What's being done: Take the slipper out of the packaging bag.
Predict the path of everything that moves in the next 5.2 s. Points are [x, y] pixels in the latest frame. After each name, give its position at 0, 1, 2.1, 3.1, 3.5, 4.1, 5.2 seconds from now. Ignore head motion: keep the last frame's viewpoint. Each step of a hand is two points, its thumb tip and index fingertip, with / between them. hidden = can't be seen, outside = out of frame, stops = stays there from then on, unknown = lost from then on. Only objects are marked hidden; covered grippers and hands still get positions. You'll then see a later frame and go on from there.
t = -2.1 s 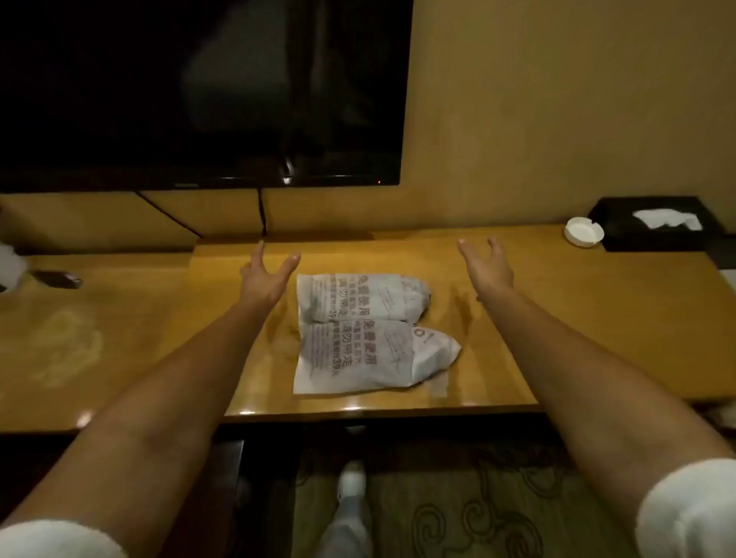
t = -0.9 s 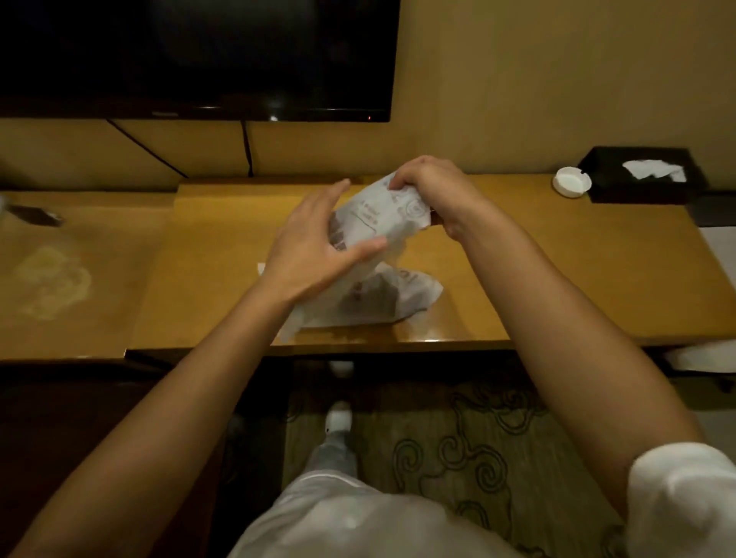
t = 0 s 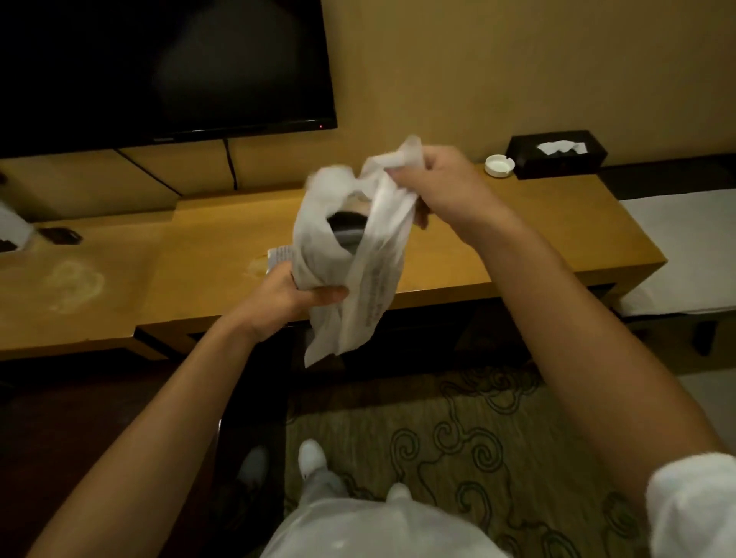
white printed slipper bag: [354, 267] [334, 317] [309, 304] [481, 103] [535, 204] stops
white printed slipper bag: [281, 259] [281, 259] [281, 259] [281, 259] [281, 259] [325, 249] [320, 205]
pair of gray slippers: [348, 230] [360, 252] [370, 294] [329, 223] [334, 248] [425, 238] [423, 262]
left hand: [350, 296]/[351, 264] [340, 296]/[346, 269] [331, 233]/[351, 228] [315, 212]/[309, 204] [330, 226]/[324, 226] [298, 241]/[290, 235] [315, 222]/[310, 188]
right hand: [390, 176]/[388, 193] [366, 213]/[364, 198] [382, 181]/[376, 193] [497, 147]/[497, 172] [347, 244]/[332, 260] [428, 238]/[441, 232] [321, 172]/[332, 191]

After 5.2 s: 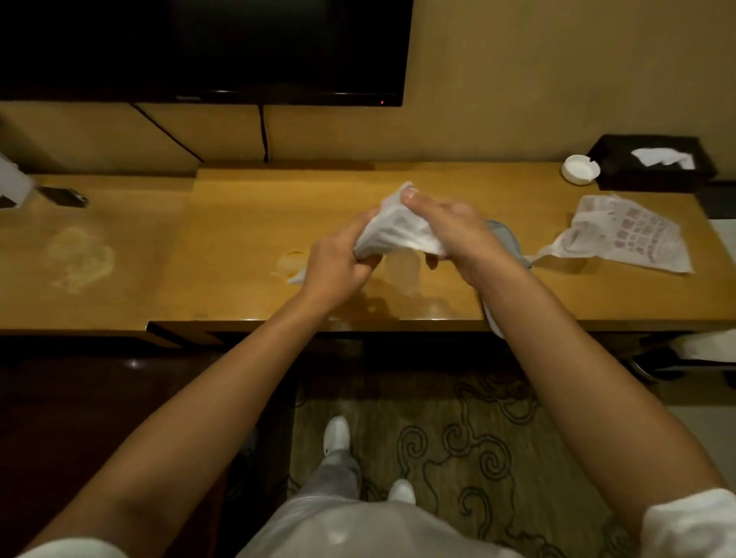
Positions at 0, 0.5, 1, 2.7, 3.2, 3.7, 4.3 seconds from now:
white printed slipper bag: [391, 232] [424, 377] [452, 350] hidden [298, 339] [476, 345] [567, 179]
brown patterned slipper: hidden hidden [447, 262] [443, 282] [490, 310] [410, 302] [355, 294]
brown patterned slipper: hidden hidden hidden hidden [532, 327] [447, 342] [387, 324]
left hand: [380, 251]/[379, 207] [437, 333]/[429, 309] [445, 312]/[435, 327] unknown
right hand: [403, 195]/[408, 214] [418, 321]/[404, 310] [492, 281]/[490, 254] [442, 272]/[446, 261] [481, 211]/[491, 210] [486, 227]/[455, 236] [549, 207]/[523, 233]

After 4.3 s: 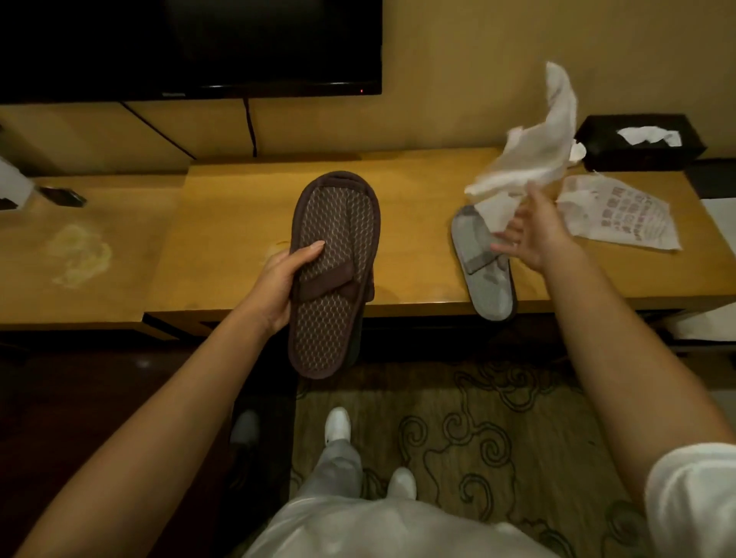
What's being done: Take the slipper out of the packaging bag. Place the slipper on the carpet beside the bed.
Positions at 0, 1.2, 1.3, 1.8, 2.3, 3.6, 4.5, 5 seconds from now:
white printed slipper bag: [532, 152] [490, 167] [490, 167] hidden hidden hidden hidden hidden
pair of gray slippers: [484, 262] [351, 243] [347, 245] [175, 396] outside outside outside outside
brown patterned slipper: [331, 274] [241, 261] [213, 279] outside outside hidden hidden hidden
brown patterned slipper: [363, 301] [281, 277] [254, 292] outside outside hidden hidden hidden
left hand: [321, 247]/[334, 248] [222, 229]/[236, 231] [186, 247]/[202, 248] outside unknown
right hand: [524, 183]/[503, 212] [339, 238]/[340, 235] [329, 248]/[330, 241] [113, 480]/[108, 451] outside unknown

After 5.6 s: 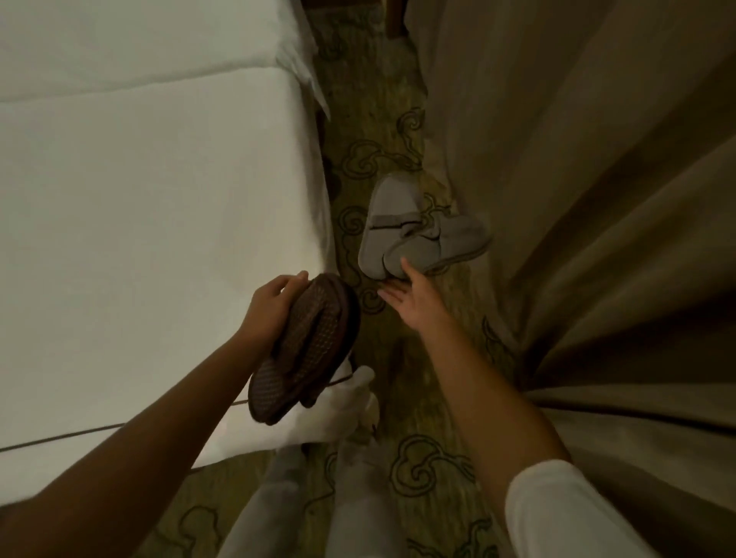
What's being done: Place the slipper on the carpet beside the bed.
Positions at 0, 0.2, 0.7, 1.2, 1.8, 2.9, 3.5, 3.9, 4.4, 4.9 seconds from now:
pair of gray slippers: [412, 234] [403, 267] [403, 267] [403, 267] hidden hidden hidden hidden hidden hidden
brown patterned slipper: [302, 345] [309, 338] [300, 327] [172, 350] outside outside outside outside outside outside
brown patterned slipper: [328, 372] [335, 362] [326, 351] [233, 355] outside outside outside outside outside outside
left hand: [305, 272]/[313, 286] [305, 268]/[314, 277] [286, 269]/[297, 281] outside/[56, 365] outside unknown
right hand: [395, 262]/[398, 265] [372, 311]/[376, 320] [364, 290]/[346, 306] [75, 427]/[111, 390] outside unknown

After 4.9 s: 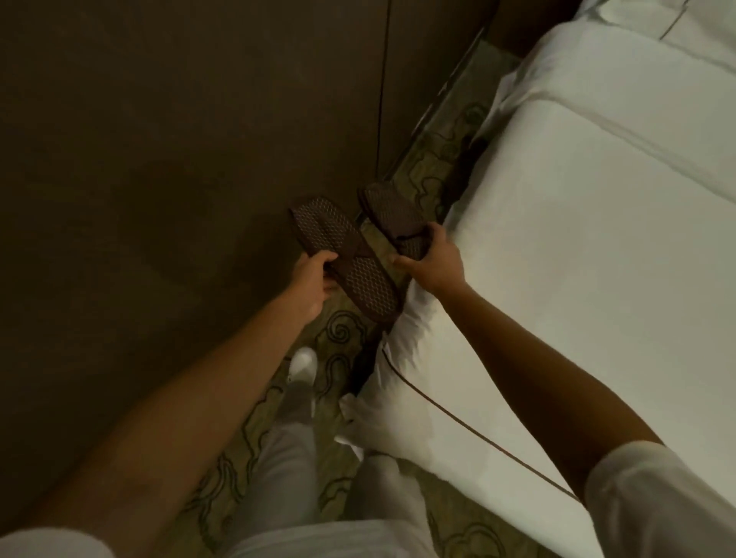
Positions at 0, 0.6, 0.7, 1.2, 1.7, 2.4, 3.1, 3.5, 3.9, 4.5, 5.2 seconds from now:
brown patterned slipper: [345, 259] [352, 287] [352, 287] [352, 287] [351, 296] [355, 293] [353, 294] [356, 295] [357, 290] [359, 286] [363, 282]
brown patterned slipper: [399, 224] [373, 275] [373, 275] [373, 275] [373, 284] [376, 280] [376, 279] [365, 272] [368, 269] [369, 266] [369, 263]
left hand: [337, 255]/[333, 252] [325, 266]/[325, 268] [334, 264]/[332, 262] [359, 277]/[361, 269] [358, 285]/[364, 277] [368, 282]/[376, 280] [367, 280]/[377, 276] [358, 274]/[357, 262] [360, 272]/[361, 268] [364, 272]/[371, 266] [365, 273]/[366, 264]
right hand: [388, 253]/[430, 225] [349, 308]/[353, 312] [349, 301]/[356, 304] [359, 293]/[372, 293] [346, 304]/[358, 302] [345, 303]/[354, 301] [344, 297]/[347, 298] [351, 296]/[353, 298] [351, 295]/[355, 297] [352, 290]/[356, 291] [352, 282]/[357, 287]

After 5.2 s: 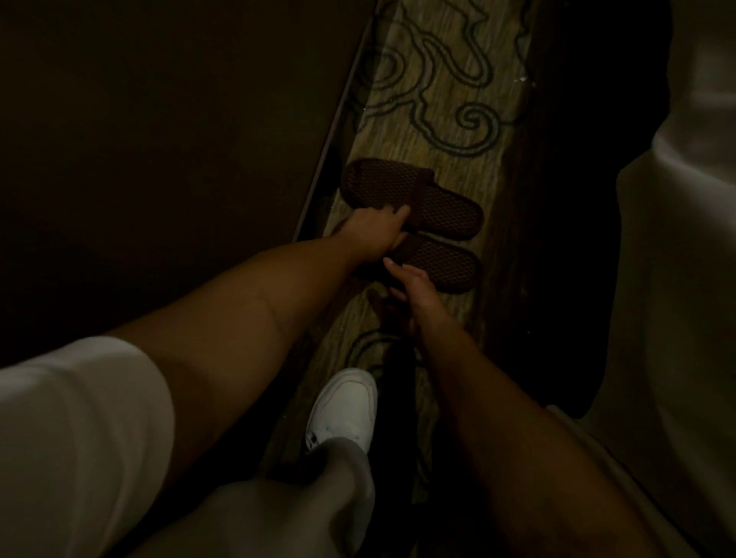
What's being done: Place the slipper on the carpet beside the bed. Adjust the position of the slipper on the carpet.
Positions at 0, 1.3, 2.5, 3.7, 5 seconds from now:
brown patterned slipper: [412, 257] [395, 272] hidden hidden hidden
left hand: [404, 232]/[399, 210] [366, 261]/[356, 233] unknown
right hand: [381, 262]/[391, 269] [400, 298]/[423, 267] unknown

